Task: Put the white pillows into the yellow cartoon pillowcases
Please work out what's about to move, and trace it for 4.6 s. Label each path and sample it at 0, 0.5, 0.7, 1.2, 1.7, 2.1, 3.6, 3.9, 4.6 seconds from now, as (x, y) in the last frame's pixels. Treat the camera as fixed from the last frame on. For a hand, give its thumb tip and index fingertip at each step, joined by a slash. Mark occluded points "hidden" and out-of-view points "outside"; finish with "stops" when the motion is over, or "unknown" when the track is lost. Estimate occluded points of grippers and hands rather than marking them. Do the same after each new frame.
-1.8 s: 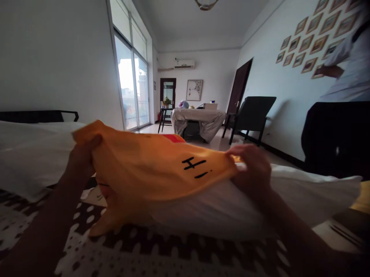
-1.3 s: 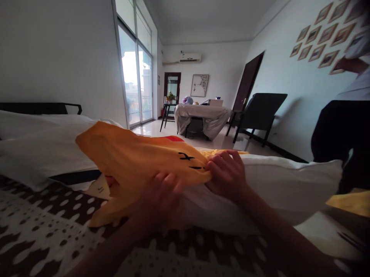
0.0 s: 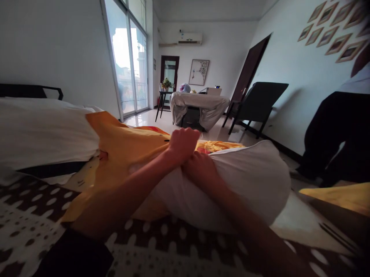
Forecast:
yellow cartoon pillowcase: (127, 154) (127, 158) (125, 159) (113, 158) (113, 168) (100, 200) (114, 160) (141, 156) (179, 150)
white pillow: (217, 185) (213, 185) (216, 182) (229, 184) (227, 206) (208, 214) (284, 121) (204, 144) (176, 196)
left hand: (193, 139)/(193, 140) (165, 165)/(167, 163) (166, 195)/(173, 187) (179, 231)/(177, 228) (164, 212)/(155, 220) (184, 204)/(172, 210) (173, 174)/(169, 178) unknown
right hand: (185, 161)/(184, 160) (191, 153)/(194, 151) (197, 151)/(199, 151) (188, 142)/(188, 144) (198, 148)/(196, 149) (193, 165)/(196, 166) unknown

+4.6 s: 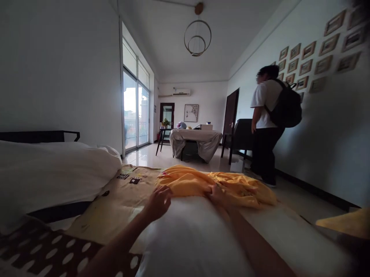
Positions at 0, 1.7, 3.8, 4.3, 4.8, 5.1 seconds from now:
yellow cartoon pillowcase: (185, 182) hidden (187, 208) (186, 210) (185, 223) (185, 219)

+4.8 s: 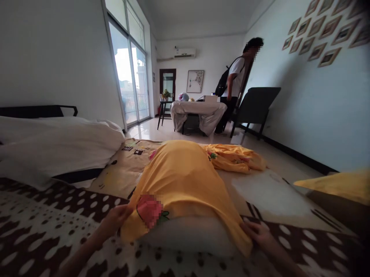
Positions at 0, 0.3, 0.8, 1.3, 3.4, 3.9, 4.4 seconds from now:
yellow cartoon pillowcase: (182, 183) (182, 180) (183, 163) (188, 149) (181, 152) stops
white pillow: (185, 235) (185, 235) (185, 235) (185, 235) (184, 185) (186, 193) (185, 196)
left hand: (132, 209)/(126, 218) (138, 236)/(149, 217) (125, 169)/(127, 172) (154, 126)/(151, 129) (183, 166)/(182, 174) (184, 174)/(181, 182) (191, 180)/(189, 190)
right hand: (241, 223)/(243, 233) (242, 240)/(228, 222) (262, 184)/(257, 186) (225, 130)/(226, 132) (184, 167)/(183, 172) (189, 181)/(192, 186) (187, 188)/(188, 186)

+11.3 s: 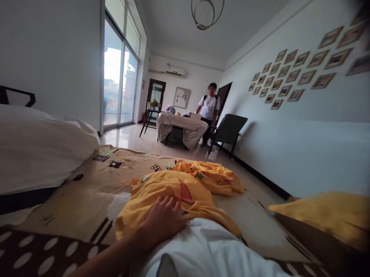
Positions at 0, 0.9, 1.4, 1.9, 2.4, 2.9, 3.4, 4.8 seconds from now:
yellow cartoon pillowcase: (171, 196) (170, 194) (173, 196) (173, 199) (165, 199) (165, 198) (164, 193) (193, 180)
white pillow: hidden (194, 243) (202, 249) (204, 265) (211, 260) (215, 257) (225, 248) (231, 233)
left hand: (185, 223)/(180, 212) (167, 205)/(170, 206) (159, 210)/(164, 212) (163, 201)/(167, 199) (173, 221)/(175, 224) (167, 233)/(163, 226) (170, 205)/(171, 204) (177, 202)/(177, 195)

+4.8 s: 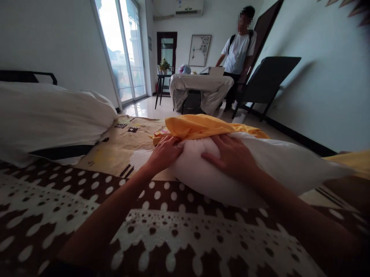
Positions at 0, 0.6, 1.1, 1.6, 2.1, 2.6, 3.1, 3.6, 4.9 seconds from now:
yellow cartoon pillowcase: (199, 127) (197, 127) (213, 121) (229, 128) (215, 130) (219, 128) (178, 113) (160, 115) (145, 137)
white pillow: (237, 169) (242, 164) (251, 161) (264, 172) (268, 163) (260, 172) (226, 151) (196, 153) (133, 202)
left hand: (181, 146)/(181, 141) (178, 146)/(179, 146) (183, 142)/(187, 142) (213, 137)/(213, 137) (220, 157)/(219, 162) (204, 154)/(203, 157) (192, 126)/(189, 131) (164, 129)/(164, 131) (132, 143)/(128, 121)
right hand: (203, 153)/(209, 137) (185, 171)/(186, 147) (218, 140)/(231, 139) (225, 156)/(234, 145) (217, 151)/(216, 153) (269, 175)/(287, 154) (206, 148)/(210, 127) (170, 157)/(172, 146) (119, 224)/(124, 218)

